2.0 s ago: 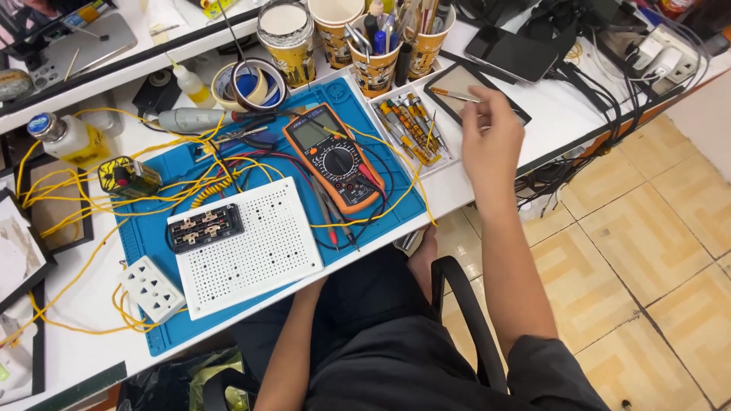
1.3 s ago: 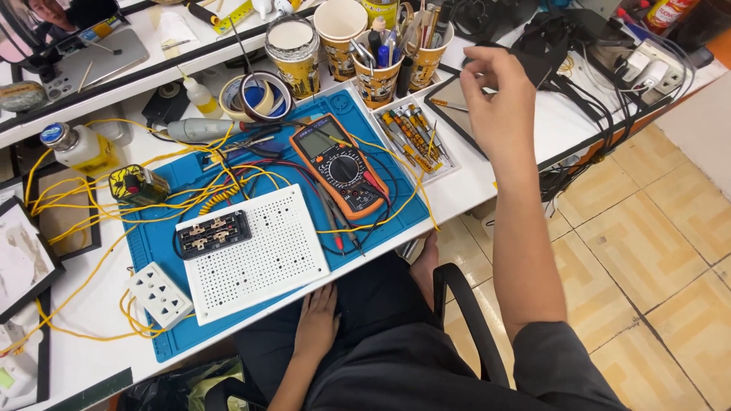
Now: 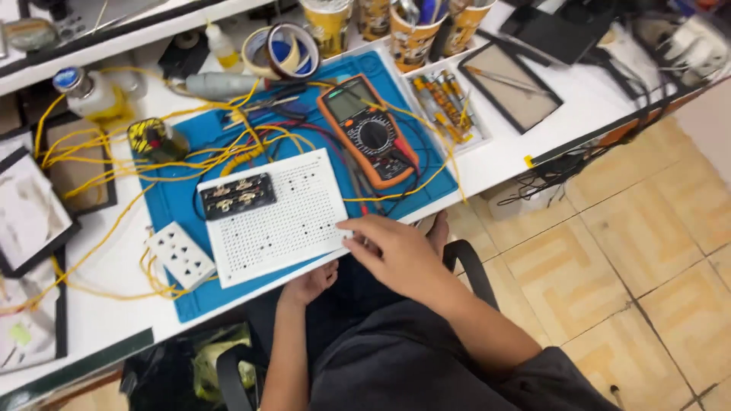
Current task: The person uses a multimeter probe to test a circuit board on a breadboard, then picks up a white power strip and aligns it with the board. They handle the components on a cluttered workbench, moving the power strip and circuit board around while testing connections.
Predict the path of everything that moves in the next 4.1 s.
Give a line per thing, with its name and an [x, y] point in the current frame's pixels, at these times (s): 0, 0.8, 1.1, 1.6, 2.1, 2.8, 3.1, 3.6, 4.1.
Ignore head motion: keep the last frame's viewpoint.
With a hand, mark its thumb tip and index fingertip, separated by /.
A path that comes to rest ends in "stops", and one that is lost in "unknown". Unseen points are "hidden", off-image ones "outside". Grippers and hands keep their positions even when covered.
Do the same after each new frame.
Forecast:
black screwdriver: hidden hidden hidden hidden hidden hidden [329, 37] [278, 130] [292, 117]
left hand: [318, 249]/[333, 253] [364, 262]/[360, 255] [361, 260]/[352, 271] [362, 260]/[354, 271] [361, 259]/[352, 268] [320, 353]/[329, 322] [230, 232]/[220, 176] [243, 197]/[232, 157] [236, 189]/[231, 158]
right hand: [351, 241]/[343, 224] [500, 141]/[494, 124] [475, 140]/[482, 128] [483, 84]/[485, 65] outside outside outside [281, 150]/[265, 110] [293, 135]/[287, 93]

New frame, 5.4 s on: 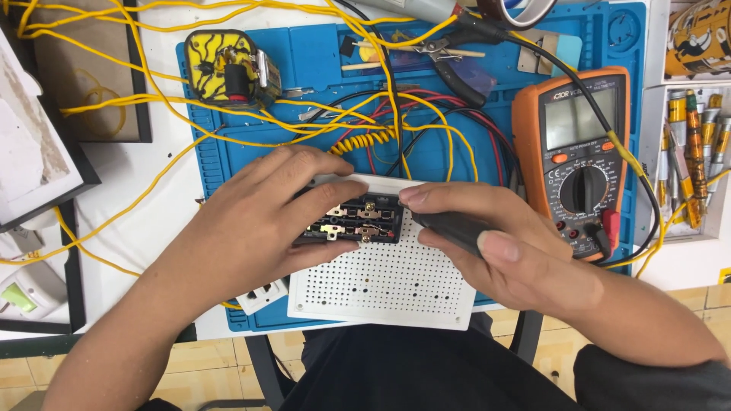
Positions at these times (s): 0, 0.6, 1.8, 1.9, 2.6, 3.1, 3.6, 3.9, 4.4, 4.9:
black screwdriver: [455, 231] [432, 224] [443, 263] [437, 257] [426, 243] [409, 244] [405, 244] [409, 261] [414, 229] [419, 225]
left hand: [357, 246]/[358, 191] [355, 261]/[362, 214] [354, 268]/[360, 219] [352, 268]/[359, 221] [350, 268]/[356, 218] [353, 269]/[360, 217] [352, 271]/[358, 216] [353, 269]/[356, 213] [336, 275]/[361, 219] [333, 272]/[362, 217]
right hand: [454, 243]/[422, 202] [429, 233]/[446, 200] [433, 251]/[453, 232] [440, 249]/[445, 225] [407, 248]/[416, 226] [394, 244]/[393, 227] [385, 240]/[395, 225] [377, 252]/[392, 244] [382, 238]/[401, 205] [385, 235]/[412, 201]

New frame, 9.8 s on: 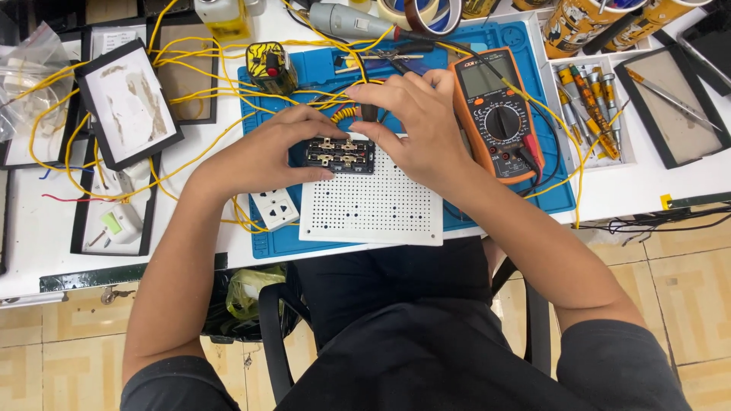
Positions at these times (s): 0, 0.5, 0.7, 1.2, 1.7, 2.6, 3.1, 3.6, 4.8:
left hand: [332, 180]/[346, 140] [332, 179]/[347, 140] [332, 177]/[345, 139] [333, 178]/[346, 140] [336, 181]/[343, 139] [319, 186]/[333, 132] stops
right hand: [356, 123]/[353, 96] [354, 125]/[350, 86] [355, 130]/[346, 93] [355, 124]/[349, 87] [353, 127]/[357, 84] [367, 123]/[359, 76] [360, 124]/[357, 77] [357, 136]/[356, 90] [361, 128]/[356, 85]

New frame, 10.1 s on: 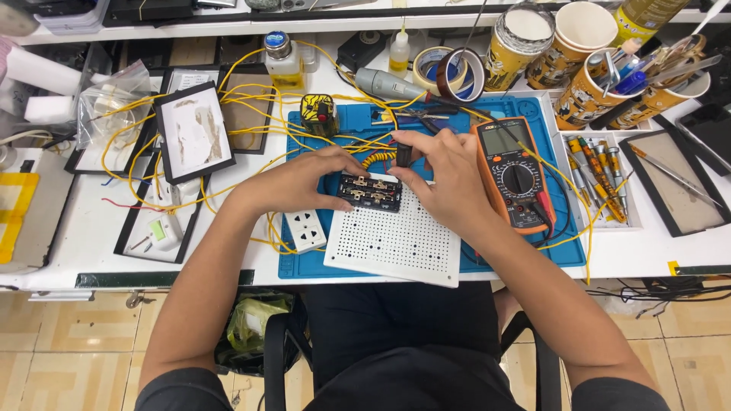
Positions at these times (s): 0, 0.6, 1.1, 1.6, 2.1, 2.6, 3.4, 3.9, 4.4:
black screwdriver: [403, 154] [437, 138] [407, 172] [411, 163] [409, 164] [407, 168] stops
shallow black-edged parts tray: [158, 220] [158, 220] [158, 220] [158, 220] [170, 210] [210, 231] [214, 228] stops
left hand: [352, 207]/[365, 173] outside/[401, 407] outside [144, 248]/[146, 237] [158, 240]/[161, 220] [211, 257]/[205, 226] [197, 216]/[185, 213] [187, 218]/[175, 212] [187, 255]/[175, 241]
right hand: [395, 167]/[400, 127] [424, 140]/[426, 107] [399, 179]/[393, 151] [402, 170]/[395, 146] [399, 173]/[392, 147] [398, 175]/[391, 148] [399, 176]/[391, 148] [400, 177]/[392, 152] [402, 181]/[394, 155]

